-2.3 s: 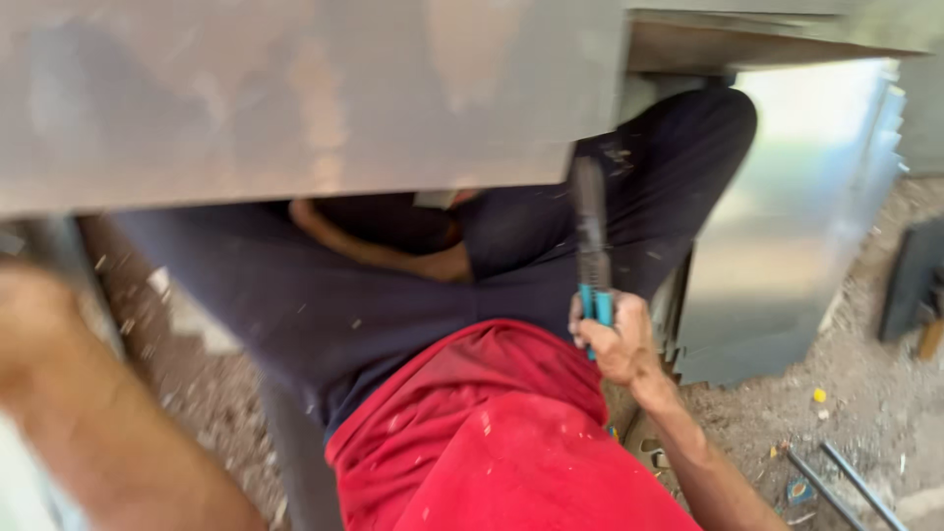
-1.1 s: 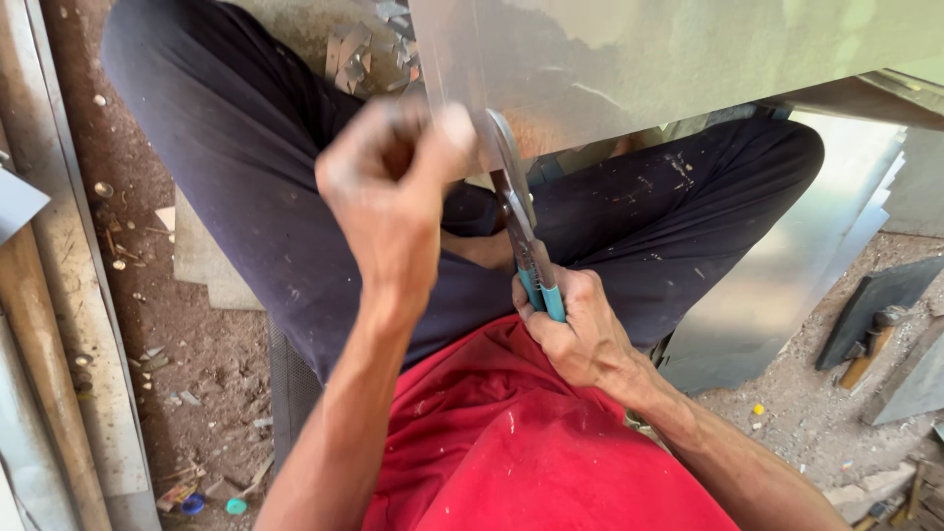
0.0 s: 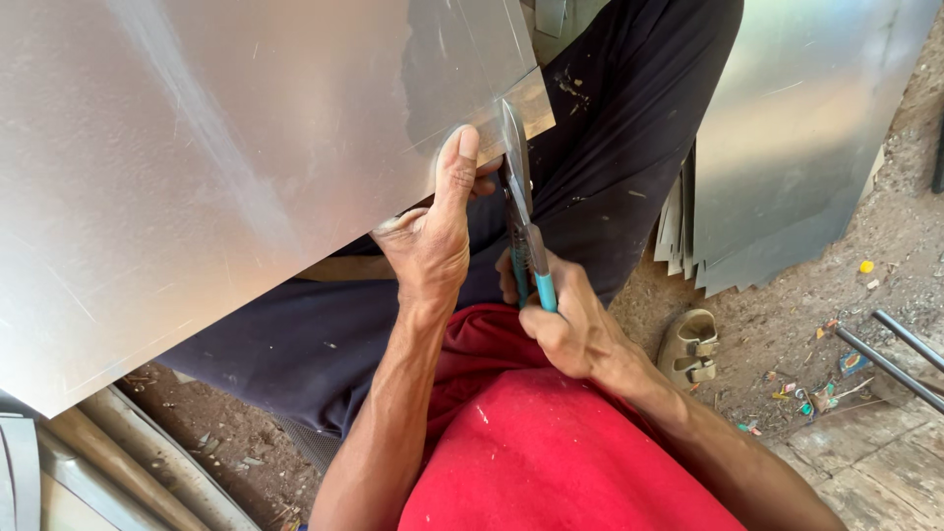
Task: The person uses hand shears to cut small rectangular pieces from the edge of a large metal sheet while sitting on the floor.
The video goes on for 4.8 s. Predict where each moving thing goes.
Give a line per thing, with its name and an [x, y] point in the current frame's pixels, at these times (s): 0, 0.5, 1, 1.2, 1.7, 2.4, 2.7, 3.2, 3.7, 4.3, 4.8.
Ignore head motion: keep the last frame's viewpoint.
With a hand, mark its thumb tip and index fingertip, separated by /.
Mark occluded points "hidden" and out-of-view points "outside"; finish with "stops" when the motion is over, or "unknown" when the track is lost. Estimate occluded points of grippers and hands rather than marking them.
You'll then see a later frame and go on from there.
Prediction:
teal-handled metal shears: [525, 221] [528, 247] [489, 267] [422, 295] [373, 277] [525, 258] [530, 225] [529, 212] [547, 247] [686, 333] [671, 305]
large metal sheet: [229, 148] [190, 157] [227, 154] [399, 72] [425, 62] [214, 127] [238, 127] [233, 136] [185, 125] [722, 116] [767, 117]
left hand: [468, 145]/[465, 134] [442, 146]/[401, 128] [98, 325]/[91, 305] [238, 278]/[243, 257] [232, 271]/[231, 251] [331, 178]/[348, 194] [473, 134]/[478, 122] [481, 136]/[479, 124] [459, 180]/[419, 157] [713, 227]/[697, 207] [786, 228]/[745, 233]
right hand: [533, 313]/[514, 284] [557, 314]/[552, 292] [513, 346]/[507, 342] [477, 389]/[447, 356] [427, 371]/[393, 325] [536, 354]/[507, 302] [531, 321]/[503, 272] [522, 294]/[517, 285] [555, 321]/[546, 309] [652, 380]/[633, 355] [638, 350]/[623, 330]

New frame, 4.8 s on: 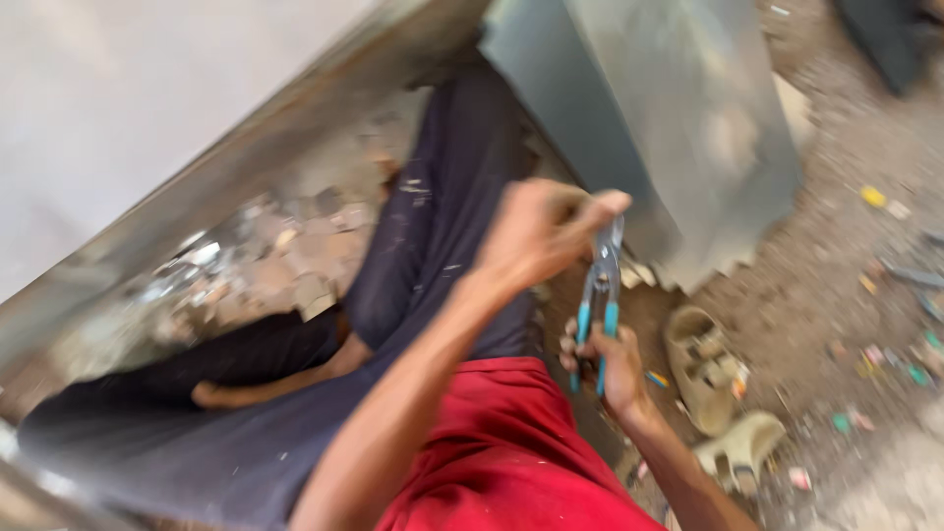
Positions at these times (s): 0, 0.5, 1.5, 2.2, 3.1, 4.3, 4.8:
teal-handled metal shears: [602, 288] [431, 259] [296, 325] [350, 314] [381, 257] [304, 346] [286, 342]
large stained metal sheet: [133, 96] [194, 184] [216, 180] [199, 249] [169, 309] [226, 194] [217, 194]
left hand: [593, 190]/[575, 207] [98, 295]/[18, 274] [154, 356]/[167, 343] [108, 331]/[182, 336] [285, 233]/[293, 221] [158, 371]/[159, 361] [159, 367]/[160, 359]
right hand: [587, 342]/[570, 328] [467, 333]/[452, 325] [347, 391]/[323, 365] [403, 362]/[388, 351] [408, 329]/[407, 326] [356, 419]/[339, 389] [332, 402]/[332, 391]

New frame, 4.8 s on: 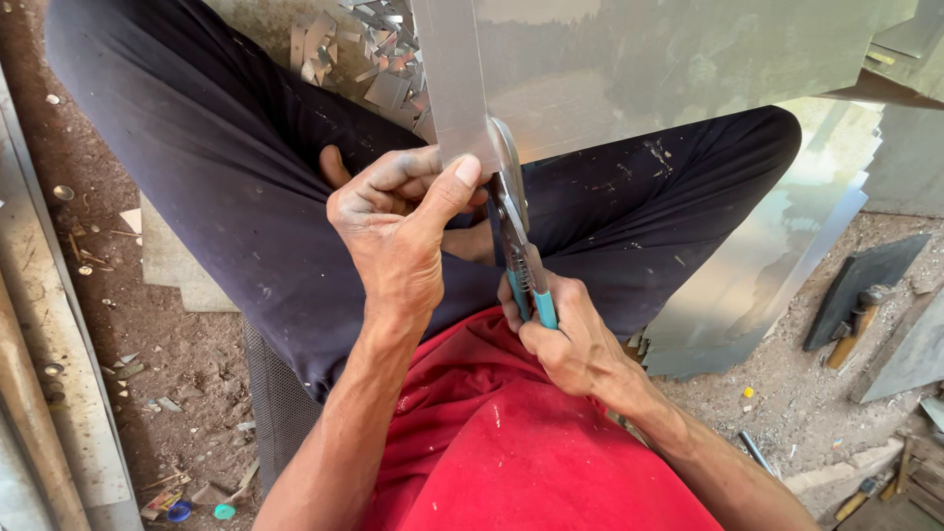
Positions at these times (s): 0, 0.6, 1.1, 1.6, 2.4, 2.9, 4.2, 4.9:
teal-handled metal shears: [516, 233] [572, 266] [668, 255] [665, 244] [604, 247] [540, 253] [561, 252] [633, 235]
large stained metal sheet: [642, 66] [519, 54] [561, 68] [561, 73] [400, 8] [698, 62] [572, 46] [499, 70]
left hand: [465, 164]/[457, 151] [497, 108]/[492, 159] [704, 172]/[693, 160] [704, 169]/[693, 156] [403, 121]/[373, 83] [492, 113]/[494, 104] [502, 64]/[497, 128] [647, 157]/[638, 142]
right hand: [530, 329]/[515, 311] [592, 349]/[567, 320] [635, 334]/[620, 282] [640, 322]/[623, 303] [596, 323]/[589, 318] [559, 354]/[534, 328] [581, 330]/[566, 306] [615, 320]/[598, 286]

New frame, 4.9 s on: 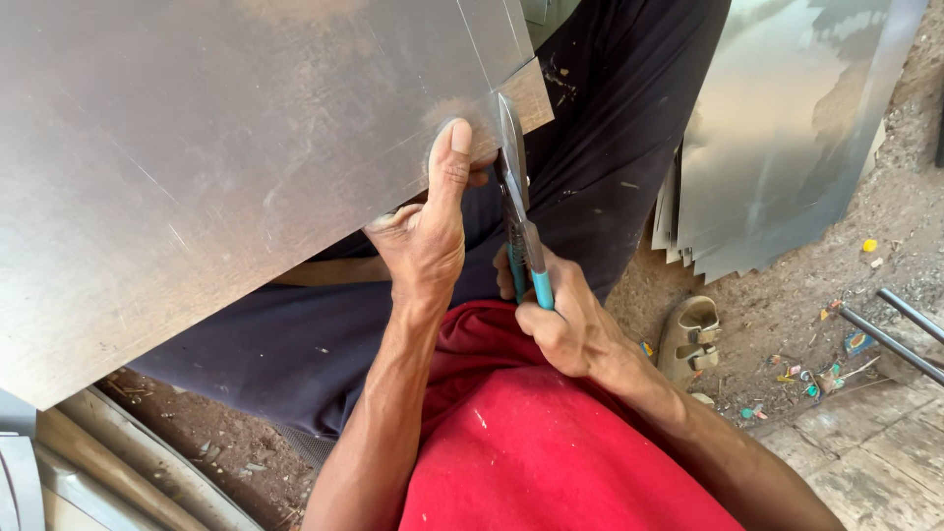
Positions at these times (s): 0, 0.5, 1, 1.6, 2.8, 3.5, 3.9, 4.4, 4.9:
teal-handled metal shears: [519, 209] [524, 230] [505, 235] [404, 251] [546, 234] [542, 197] [549, 243] [533, 243] [722, 317]
large stained metal sheet: [236, 148] [206, 127] [174, 127] [482, 18] [241, 118] [247, 133] [206, 114] [170, 89] [793, 178]
left hand: [462, 138]/[454, 121] [437, 143]/[414, 134] [43, 283]/[19, 272] [271, 227]/[274, 214] [417, 142]/[424, 154] [495, 130]/[491, 117] [474, 147]/[461, 135] [256, 207]/[210, 180] [817, 196]/[781, 192]
right hand: [527, 311]/[507, 276] [566, 278]/[571, 274] [530, 315]/[529, 311] [455, 354]/[414, 296] [547, 330]/[517, 280] [546, 290]/[535, 276] [576, 307]/[570, 300] [546, 331]/[532, 323] [677, 356]/[664, 325]

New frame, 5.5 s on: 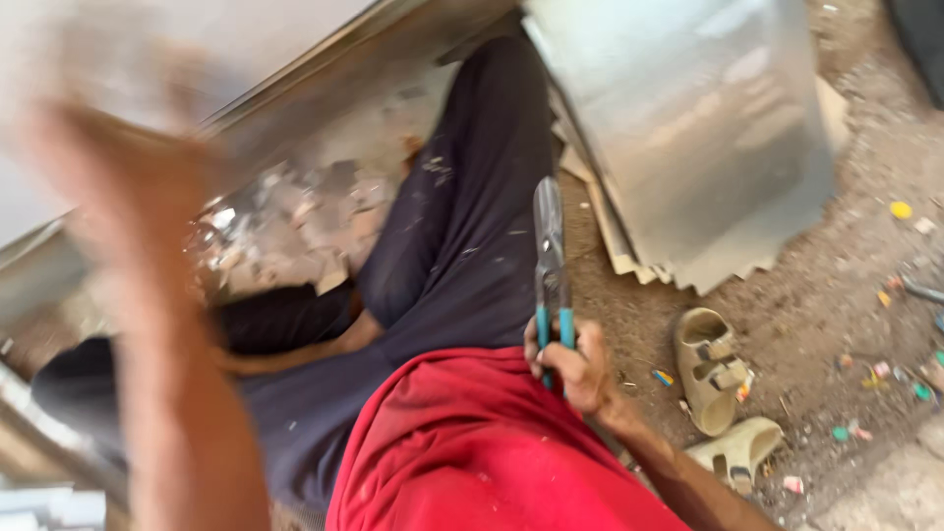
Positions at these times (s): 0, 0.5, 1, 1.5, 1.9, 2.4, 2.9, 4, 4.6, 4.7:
teal-handled metal shears: [552, 280] [443, 267] [317, 313] [294, 297] [305, 297] [401, 285] [449, 247] [480, 245] [397, 298] [373, 300]
large dull metal sheet: [147, 59] [184, 145] [133, 198] [125, 197] [123, 201] [109, 264] [205, 228] [149, 262] [220, 174] [217, 182]
left hand: [259, 105]/[229, 85] [102, 267]/outside [151, 320]/[157, 306] [151, 311]/[163, 299] [139, 310]/[159, 310] [200, 279]/[245, 319] [372, 200]/[374, 188] [370, 207]/[364, 197] [214, 297]/[217, 287] [221, 294]/[230, 285]
right hand: [549, 353]/[532, 341] [460, 340]/[448, 337] [365, 389]/[337, 365] [330, 363]/[316, 338] [334, 349]/[335, 344] [443, 339]/[427, 330] [462, 330]/[441, 286] [480, 308]/[481, 303] [437, 363]/[425, 349] [414, 372]/[395, 349]

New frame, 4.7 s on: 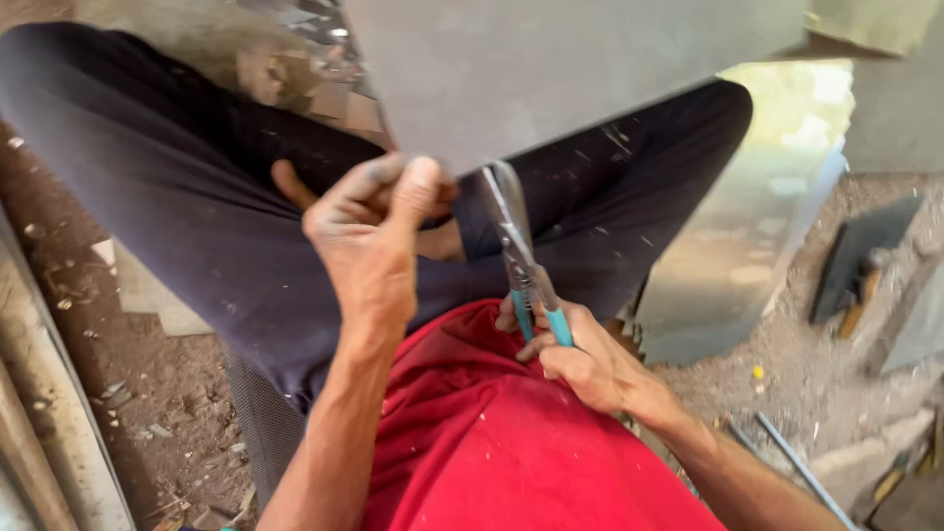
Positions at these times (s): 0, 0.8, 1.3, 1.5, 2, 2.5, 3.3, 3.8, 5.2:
teal-handled metal shears: [521, 263] [518, 249] [603, 262] [586, 234] [594, 220] [636, 269] [488, 250] [453, 217] [610, 242]
large dull metal sheet: [561, 71] [571, 76] [407, 76] [414, 78] [410, 86] [368, 55] [496, 30] [496, 25] [454, 90]
left hand: [427, 176]/[429, 169] [427, 122]/[421, 165] [578, 142]/[571, 137] [590, 140]/[581, 129] [597, 139]/[591, 132] [617, 171]/[583, 135] [345, 149]/[341, 130] [352, 153]/[355, 136] [602, 171]/[594, 159]
right hand: [549, 359]/[510, 320] [535, 323]/[531, 318] [585, 342]/[562, 295] [574, 323]/[552, 273] [572, 294]/[566, 286] [606, 328]/[596, 317] [515, 347]/[477, 305] [482, 315]/[443, 263] [598, 324]/[574, 271]

